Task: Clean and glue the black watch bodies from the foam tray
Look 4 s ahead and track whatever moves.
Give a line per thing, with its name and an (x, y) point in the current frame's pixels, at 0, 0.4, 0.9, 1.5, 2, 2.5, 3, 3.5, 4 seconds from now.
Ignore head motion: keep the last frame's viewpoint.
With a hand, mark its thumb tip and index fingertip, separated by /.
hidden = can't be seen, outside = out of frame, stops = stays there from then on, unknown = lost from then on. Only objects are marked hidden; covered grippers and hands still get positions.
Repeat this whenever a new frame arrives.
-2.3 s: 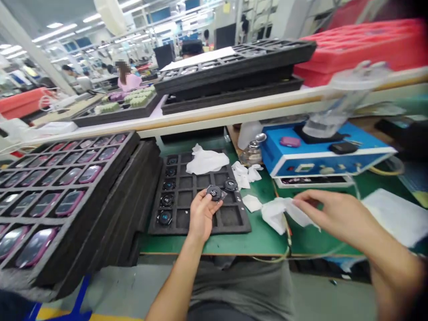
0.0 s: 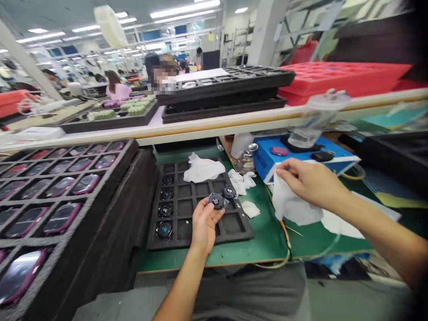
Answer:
black round watch body: (217, 201) (216, 204) (223, 199) (224, 196) (223, 198) (222, 200) (224, 199) stops
large smudged white wipe: (294, 203) (293, 202) (302, 189) (312, 212) (297, 233) (290, 226) (295, 226) (310, 208) (331, 223)
left hand: (216, 205)/(213, 202) (215, 207)/(213, 203) (221, 201)/(220, 197) (221, 200)/(220, 196) (219, 202)/(219, 198) (219, 203)/(217, 199) (221, 202)/(220, 199) (223, 200)/(222, 197) (223, 199)/(224, 197)
right hand: (280, 176)/(281, 178) (287, 175)/(289, 177) (300, 169)/(300, 169) (320, 184)/(320, 190) (320, 225)/(318, 215) (291, 212)/(289, 213) (288, 212)/(292, 212) (326, 193)/(329, 197) (331, 195)/(333, 196)

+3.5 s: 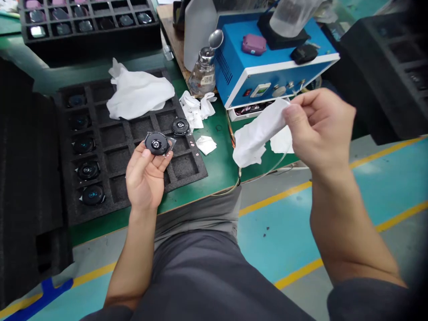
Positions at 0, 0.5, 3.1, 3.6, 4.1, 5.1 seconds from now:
black round watch body: (156, 143) (156, 144) (145, 175) (148, 174) (154, 140) (155, 141)
large smudged white wipe: (259, 134) (268, 144) hidden hidden (293, 119) (258, 140)
left hand: (150, 148)/(151, 143) (149, 147)/(153, 142) (155, 183)/(148, 175) (149, 177)/(150, 170) (147, 145)/(148, 139) (149, 147)/(150, 140)

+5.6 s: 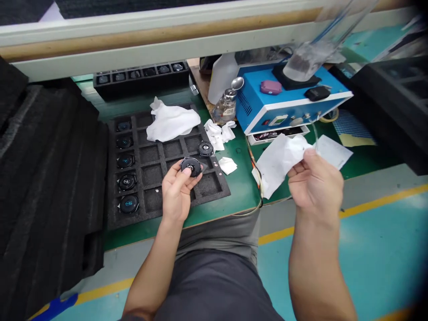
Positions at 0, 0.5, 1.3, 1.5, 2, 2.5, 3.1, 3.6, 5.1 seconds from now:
black round watch body: (191, 167) (209, 170) (196, 173) (197, 172) (192, 173) (195, 170) (197, 172) (204, 175) (207, 178)
large smudged white wipe: (280, 161) (266, 166) (294, 173) (282, 169) stops
small crumpled white wipe: (228, 131) (228, 131) (228, 131) (228, 131) (226, 128) (229, 129) (241, 158) (231, 156) (222, 167)
left hand: (192, 168)/(188, 163) (211, 171)/(209, 167) (201, 173)/(194, 166) (202, 171)/(192, 168) (196, 172)/(190, 168) (198, 168)/(193, 168) (201, 169)/(194, 169) (209, 172)/(202, 171) (218, 181)/(209, 176)
right hand: (307, 150)/(302, 151) (291, 156)/(280, 156) (320, 150)/(317, 145) (315, 143)/(314, 139) (226, 131)/(229, 121) (240, 122)/(241, 124) (251, 148)/(245, 149) (238, 152)/(243, 144) (221, 186)/(218, 191)

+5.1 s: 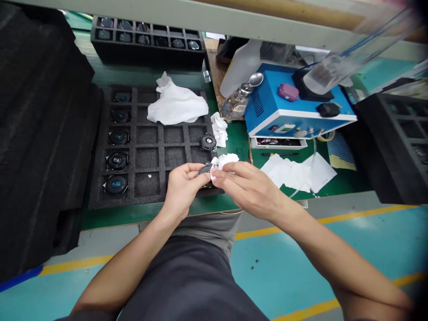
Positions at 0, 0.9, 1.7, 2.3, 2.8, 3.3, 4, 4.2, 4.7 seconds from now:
black round watch body: (206, 171) (201, 159) (197, 162) (198, 158) (201, 157) (200, 158) (210, 167) (209, 167) (209, 173)
large smudged white wipe: (274, 169) (274, 169) (274, 169) (274, 169) (289, 170) (309, 169) (272, 167) (239, 163) (231, 164)
small crumpled white wipe: (225, 162) (251, 138) (234, 136) (229, 138) stops
left hand: (218, 176)/(208, 169) (207, 160)/(197, 150) (201, 163)/(192, 154) (203, 158)/(195, 152) (204, 157)/(196, 152) (208, 159)/(196, 152) (215, 170)/(205, 165) (216, 171)/(203, 166) (221, 176)/(203, 179)
right hand: (220, 181)/(215, 186) (317, 118)/(315, 110) (247, 132)/(243, 132) (307, 167)/(297, 175) (301, 163)/(296, 168) (311, 158)/(307, 162) (258, 168)/(254, 165) (232, 170)/(231, 162) (221, 177)/(219, 169)

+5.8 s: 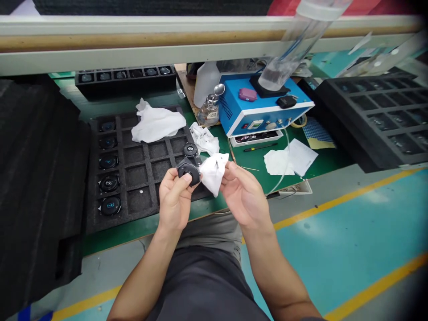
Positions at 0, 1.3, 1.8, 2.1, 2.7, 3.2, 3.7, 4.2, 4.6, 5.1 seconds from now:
black round watch body: (189, 173) (189, 187) (191, 186) (191, 185) (193, 184) (196, 186) (199, 190) (194, 182) (189, 180) (166, 178)
large smudged white wipe: (213, 171) (201, 177) (203, 176) (204, 175) (206, 173) (209, 175) (206, 176) (222, 165) (217, 171) (211, 167)
left hand: (193, 175)/(183, 173) (201, 191)/(187, 189) unknown
right hand: (229, 163)/(219, 163) (199, 188)/(198, 191) unknown

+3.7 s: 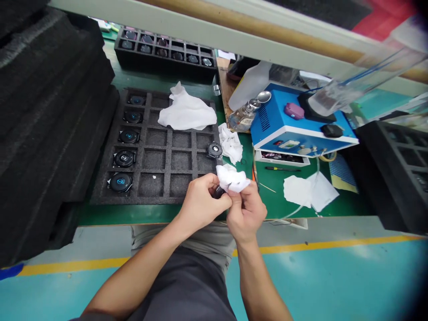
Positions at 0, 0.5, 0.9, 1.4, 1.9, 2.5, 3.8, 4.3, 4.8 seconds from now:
black round watch body: (218, 191) (217, 180) (213, 177) (196, 167) (201, 168) (212, 182) (202, 180) (208, 181) (207, 179)
large smudged white wipe: (232, 178) (255, 171) (245, 176) (241, 171) (225, 176) (244, 177) (225, 182) stops
left hand: (229, 196)/(229, 190) (226, 187)/(210, 163) (219, 182)/(211, 173) (205, 169)/(192, 157) (209, 170)/(198, 160) (222, 183)/(219, 175) (213, 184)/(204, 175) (218, 187)/(211, 178) (216, 183)/(209, 175)
right hand: (232, 189)/(227, 188) (284, 161)/(278, 161) (268, 167)/(266, 163) (262, 163)/(263, 149) (251, 177)/(242, 179) (232, 184)/(230, 183) (252, 169)/(243, 171) (248, 176)/(245, 178) (252, 174)/(232, 183)

